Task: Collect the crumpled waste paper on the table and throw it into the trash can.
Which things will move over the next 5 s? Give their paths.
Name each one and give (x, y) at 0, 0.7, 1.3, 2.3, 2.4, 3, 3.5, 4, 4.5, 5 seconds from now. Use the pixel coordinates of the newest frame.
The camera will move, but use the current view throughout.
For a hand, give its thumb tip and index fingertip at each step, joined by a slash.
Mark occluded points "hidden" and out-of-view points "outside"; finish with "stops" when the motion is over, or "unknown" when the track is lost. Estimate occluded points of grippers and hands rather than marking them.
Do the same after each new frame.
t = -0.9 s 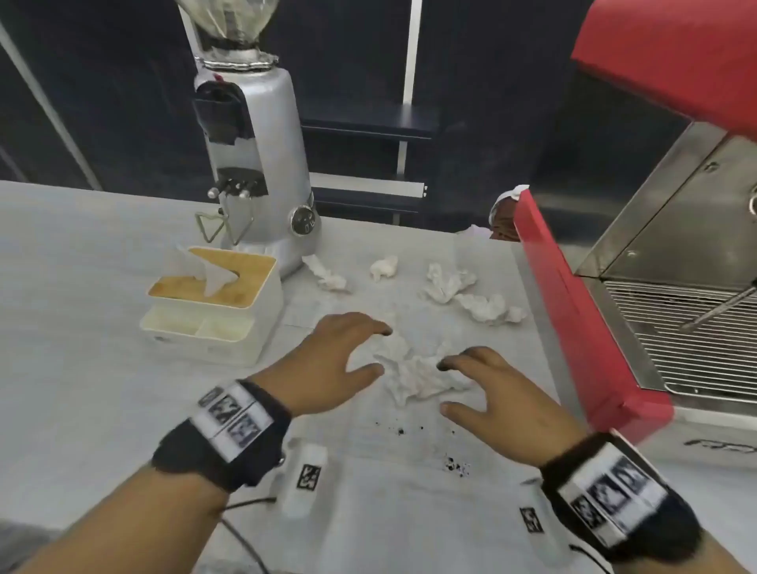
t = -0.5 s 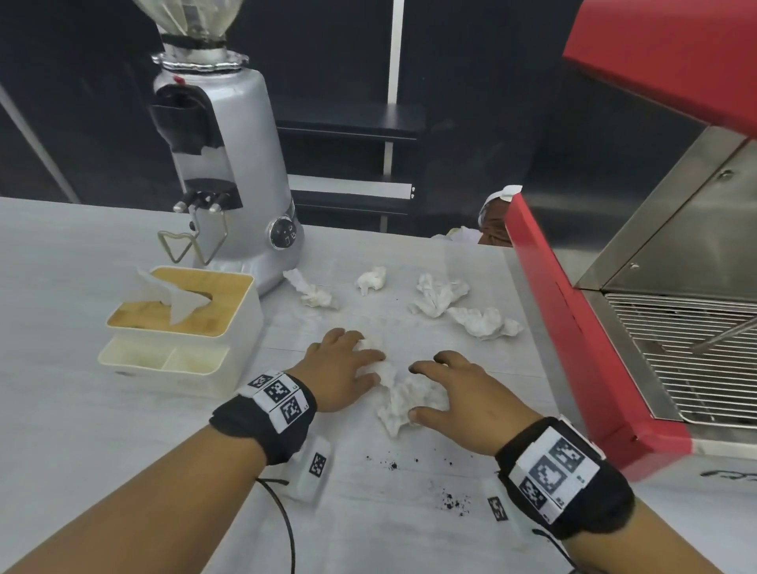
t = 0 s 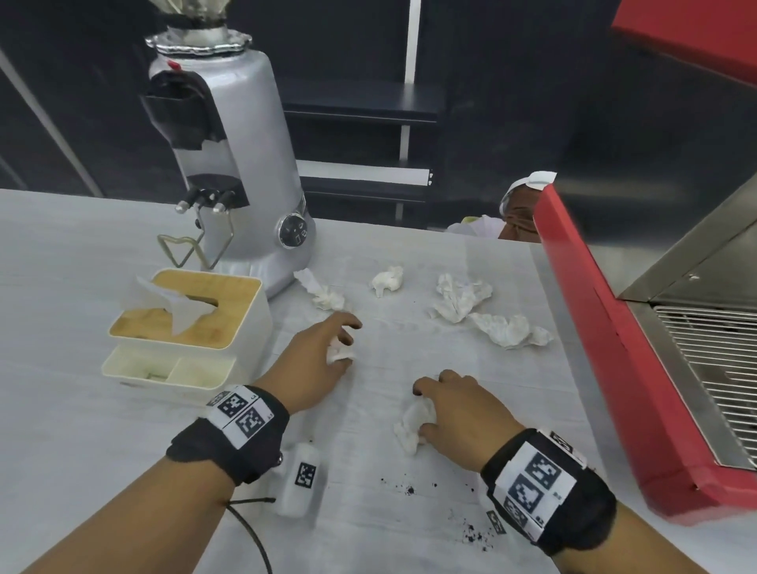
crumpled white tissue: (414, 424) (476, 354) hidden hidden hidden hidden hidden hidden hidden hidden
crumpled white tissue: (321, 292) (348, 306) (360, 294) hidden hidden hidden hidden hidden hidden hidden
crumpled white tissue: (387, 281) (387, 281) (387, 281) (387, 293) (383, 292) (379, 311) (519, 458) outside hidden hidden
crumpled white tissue: (459, 298) (459, 298) (459, 298) (455, 287) (450, 287) (501, 350) (649, 557) outside hidden hidden
crumpled white tissue: (511, 330) (511, 330) (492, 325) hidden hidden hidden hidden hidden hidden hidden
left hand: (350, 357)/(359, 329) (369, 307)/(342, 276) (368, 303)/(369, 275) (404, 301)/(396, 293) (400, 298)/(395, 290) (406, 316)/(401, 306) (559, 488)/(562, 466) outside unknown
right hand: (424, 425)/(414, 393) (443, 342)/(458, 354) (479, 329)/(500, 304) (435, 292)/(475, 258) (429, 300)/(461, 271) (466, 326)/(499, 365) (603, 539)/(633, 530) outside unknown

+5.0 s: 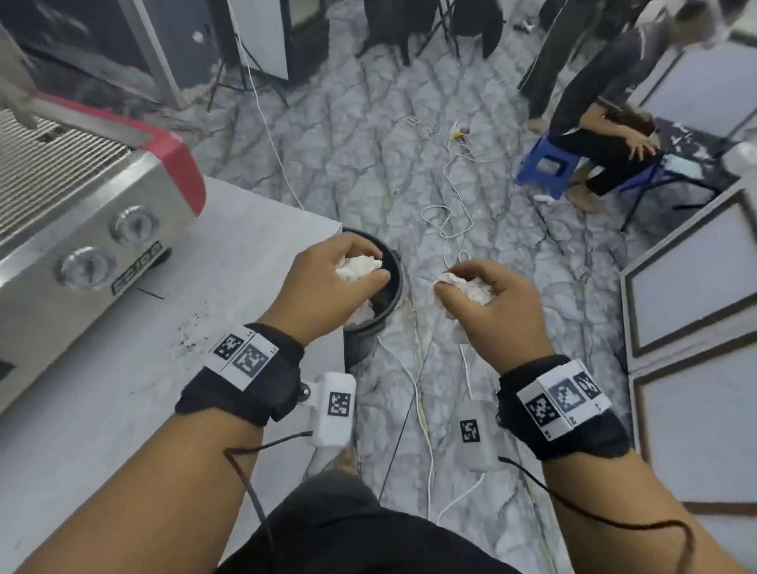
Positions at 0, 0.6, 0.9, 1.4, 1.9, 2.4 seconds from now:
crumpled white tissue: (357, 267) (350, 140) (341, 114) (327, 146) (332, 221) (332, 263)
crumpled white tissue: (468, 288) (424, 154) (397, 111) (364, 152) (360, 214) (351, 267)
left hand: (387, 273)/(381, 260) (372, 138)/(366, 133) (356, 106)/(348, 108) (327, 130)/(321, 136) (320, 211)/(319, 215) (327, 260)/(319, 267)
right hand: (439, 284)/(444, 279) (407, 146)/(408, 143) (385, 105)/(385, 105) (352, 139)/(357, 136) (351, 198)/(353, 206) (344, 248)/(347, 261)

